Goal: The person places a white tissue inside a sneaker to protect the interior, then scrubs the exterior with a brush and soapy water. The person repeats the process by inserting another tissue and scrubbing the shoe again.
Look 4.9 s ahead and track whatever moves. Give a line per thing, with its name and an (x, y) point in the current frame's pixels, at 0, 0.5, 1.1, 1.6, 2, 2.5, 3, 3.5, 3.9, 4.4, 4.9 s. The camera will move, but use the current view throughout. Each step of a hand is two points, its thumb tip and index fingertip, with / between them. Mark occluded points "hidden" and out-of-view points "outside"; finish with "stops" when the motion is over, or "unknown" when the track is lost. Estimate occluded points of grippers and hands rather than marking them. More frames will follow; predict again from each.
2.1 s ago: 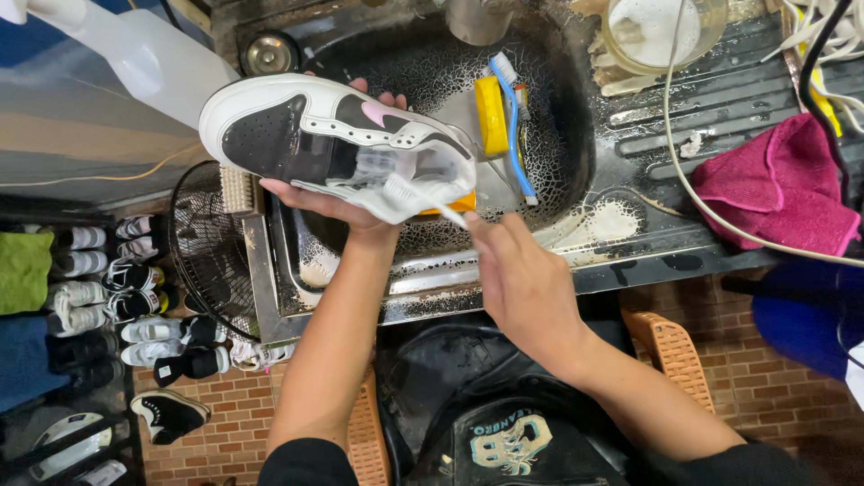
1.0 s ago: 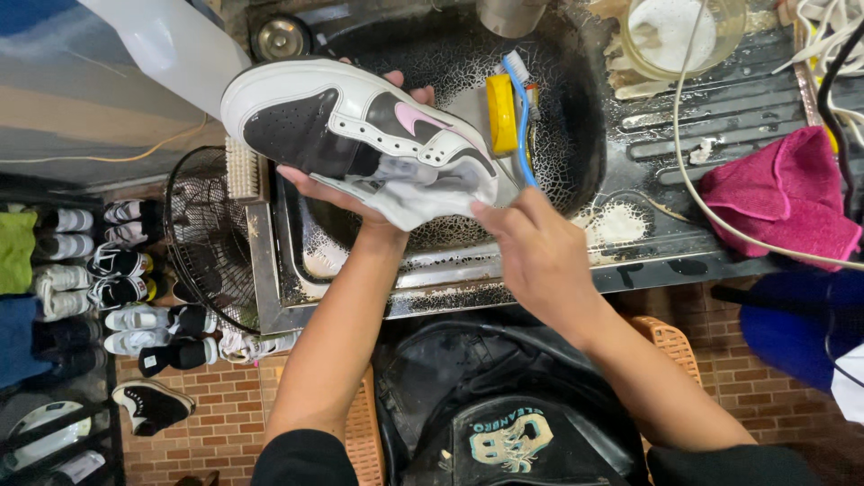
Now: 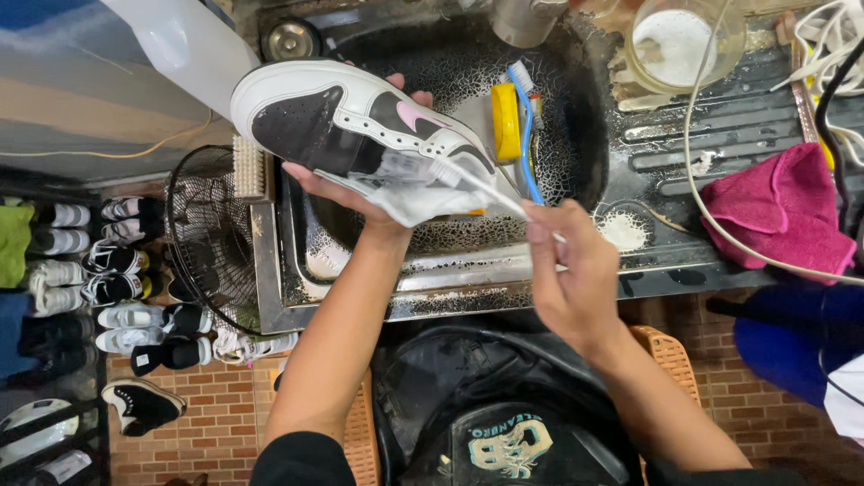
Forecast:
white toothbrush: (489, 192) (711, 52) (480, 184) (425, 219) (438, 206) (452, 211) (447, 217) (477, 219) (666, 73) (608, 101) (497, 181)
left hand: (287, 176)/(350, 85) (292, 176)/(384, 92) (293, 177)/(359, 88) (294, 181)/(361, 89) (294, 179)/(366, 89) (293, 178)/(372, 90) (296, 182)/(362, 88) (291, 181)/(363, 93) (298, 173)/(355, 90) (314, 174)/(340, 105) (339, 171)/(353, 111)
right hand: (541, 235)/(530, 214) (730, 99)/(732, 91) (516, 252)/(512, 230) (472, 257)/(457, 239) (486, 252)/(472, 236) (500, 263)/(494, 242) (481, 269)/(479, 245) (513, 271)/(509, 244) (701, 146)/(700, 120) (665, 163)/(653, 146) (516, 219)/(498, 207)

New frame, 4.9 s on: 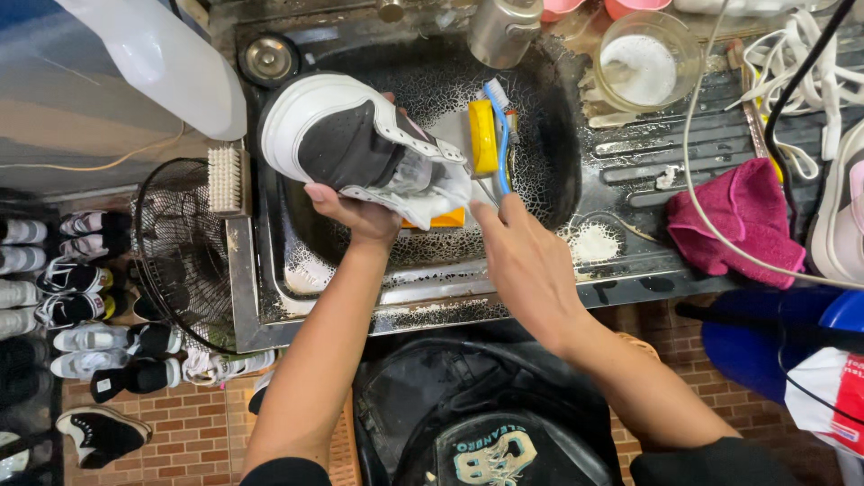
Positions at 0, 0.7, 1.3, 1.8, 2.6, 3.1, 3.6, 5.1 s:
black and white sneaker with pink swoosh: (359, 149) (370, 137) (348, 141) (354, 130) stops
white toothbrush: (479, 193) (460, 191) (498, 192) (615, 96) (500, 184) (501, 180) (485, 184) (503, 164)
left hand: (321, 183)/(335, 123) (330, 163)/(346, 118) (265, 157)/(341, 105) (262, 144)/(334, 87) (297, 147)/(324, 101) (270, 132)/(329, 102) (275, 133)/(330, 94) (285, 137)/(342, 109)
right hand: (498, 230)/(480, 218) (513, 217)/(484, 206) (544, 225)/(537, 225) (643, 162)/(647, 147) (559, 225)/(541, 209) (555, 236)/(540, 219) (538, 235)/(529, 227) (571, 217)/(552, 205)

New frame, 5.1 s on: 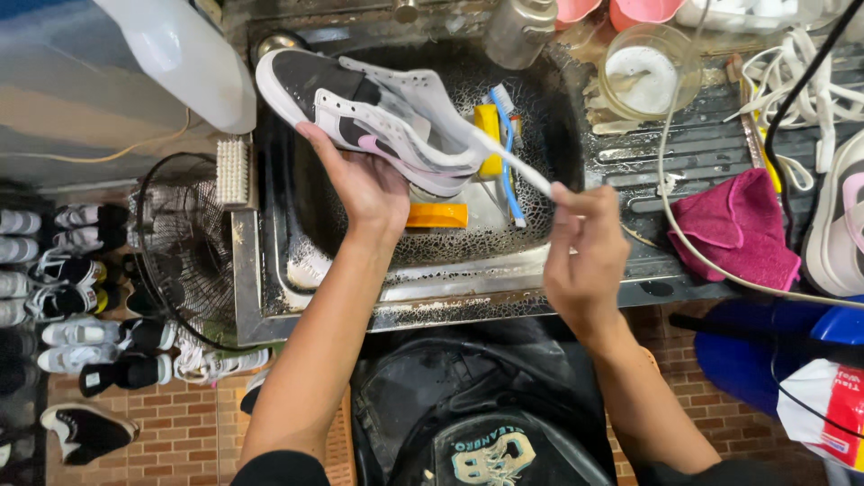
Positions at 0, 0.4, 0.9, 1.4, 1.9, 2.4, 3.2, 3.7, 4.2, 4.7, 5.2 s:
black and white sneaker with pink swoosh: (370, 121) (359, 133) (363, 150) (376, 157) (382, 155) (369, 153) (372, 160) (372, 157) (372, 161) (352, 154) (352, 145)
white toothbrush: (513, 162) (611, 122) (635, 114) (461, 223) (466, 211) (473, 214) (473, 210) (479, 229) (437, 245) (579, 170) (666, 84)
left hand: (301, 128)/(355, 105) (292, 158)/(330, 100) (292, 194)/(388, 112) (306, 205)/(405, 116) (302, 204)/(400, 121) (300, 195)/(404, 115) (303, 205)/(400, 120) (303, 205)/(399, 116) (303, 212)/(391, 113) (284, 195)/(381, 107) (282, 188)/(380, 101)
right hand: (578, 216)/(560, 203) (654, 173)/(652, 159) (684, 159)/(678, 167) (500, 256)/(495, 247) (504, 241)/(488, 233) (500, 243)/(503, 234) (503, 241)/(503, 227) (512, 255)/(507, 246) (477, 281)/(471, 266) (638, 208)/(627, 208) (713, 135)/(706, 127)

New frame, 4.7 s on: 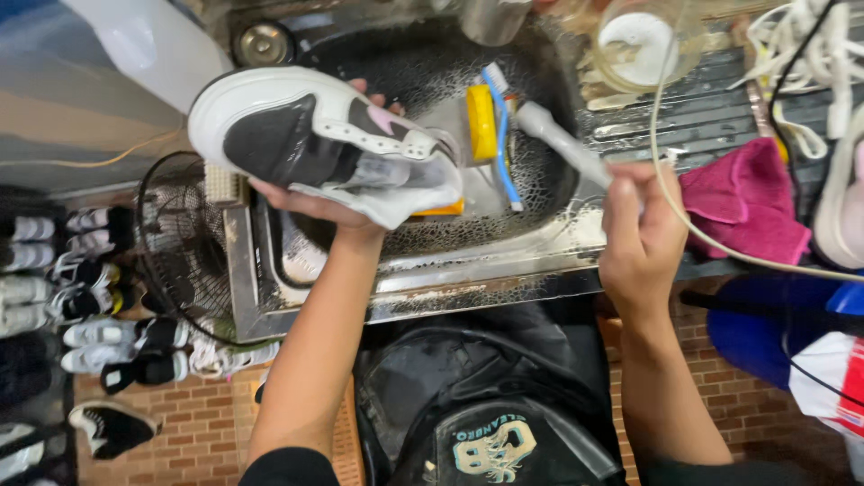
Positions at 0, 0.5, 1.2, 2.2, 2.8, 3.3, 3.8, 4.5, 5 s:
black and white sneaker with pink swoosh: (324, 146) (321, 138) (318, 140) (311, 116) (378, 119) (478, 333) (494, 265) (498, 307) (497, 310)
white toothbrush: (570, 149) (653, 54) (433, 213) (478, 175) (650, 64) (655, 56) stops
left hand: (258, 193)/(351, 96) (255, 185)/(349, 89) (251, 185)/(339, 91) (237, 167)/(276, 115) (303, 132)/(368, 91) (483, 328)/(541, 333) (380, 410)/(379, 360) (449, 406)/(387, 351) (455, 401)/(393, 346)
right hand: (624, 186)/(613, 186) (702, 103)/(694, 95) (485, 260)/(480, 244) (517, 229)/(506, 226) (671, 139)/(693, 97) (595, 289)/(544, 261) (598, 313)/(592, 297) (602, 376)/(632, 343) (578, 423)/(571, 352)

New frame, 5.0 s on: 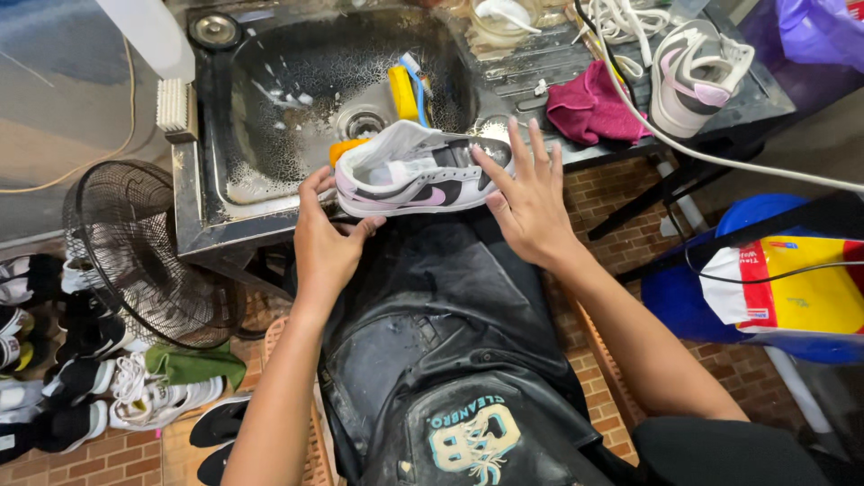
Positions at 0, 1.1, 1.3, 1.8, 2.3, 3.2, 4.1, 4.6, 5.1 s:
white tissue: hidden (741, 275) (718, 257) (631, 288) (492, 318) (468, 284) (435, 286) (414, 308) (425, 274)
right hand: (487, 201)/(475, 157) (696, 313)/(749, 312) (715, 303)/(721, 300) (618, 282)/(630, 272) (528, 263)/(471, 248) (528, 284)/(542, 292) (488, 260)/(487, 253) (471, 381)/(448, 359) (482, 278)/(490, 243)

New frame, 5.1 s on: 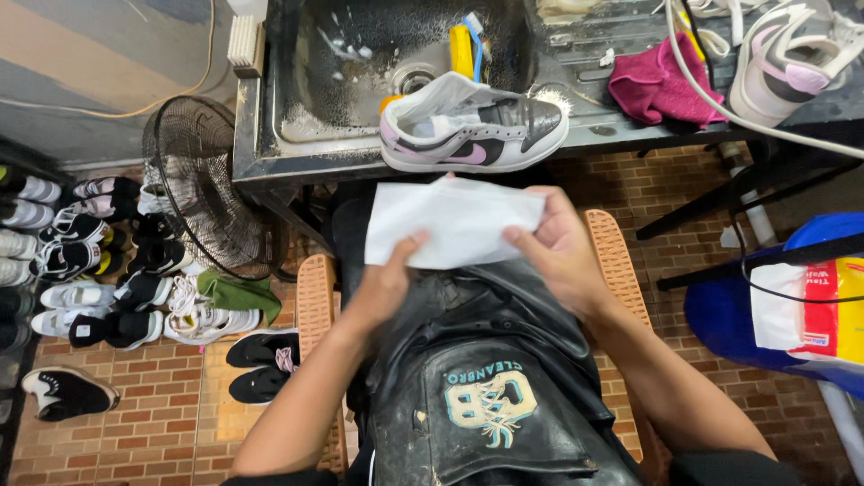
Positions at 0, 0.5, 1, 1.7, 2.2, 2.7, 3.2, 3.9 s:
white tissue: (452, 223) (469, 195) (426, 98) (419, 113) (423, 108) (431, 123) (437, 121) (429, 135)
left hand: (429, 245)/(441, 194) (413, 219)/(403, 224) (382, 144)/(360, 74) (373, 147)/(355, 90) (383, 124)/(348, 76) (380, 141)/(371, 131) (386, 132)/(388, 107) (373, 146)/(404, 144)
right hand: (508, 237)/(522, 204) (530, 200)/(554, 224) (486, 133)/(501, 65) (472, 141)/(485, 91) (474, 140)/(500, 149) (475, 145)/(503, 158) (474, 145)/(495, 140) (469, 153)/(471, 146)

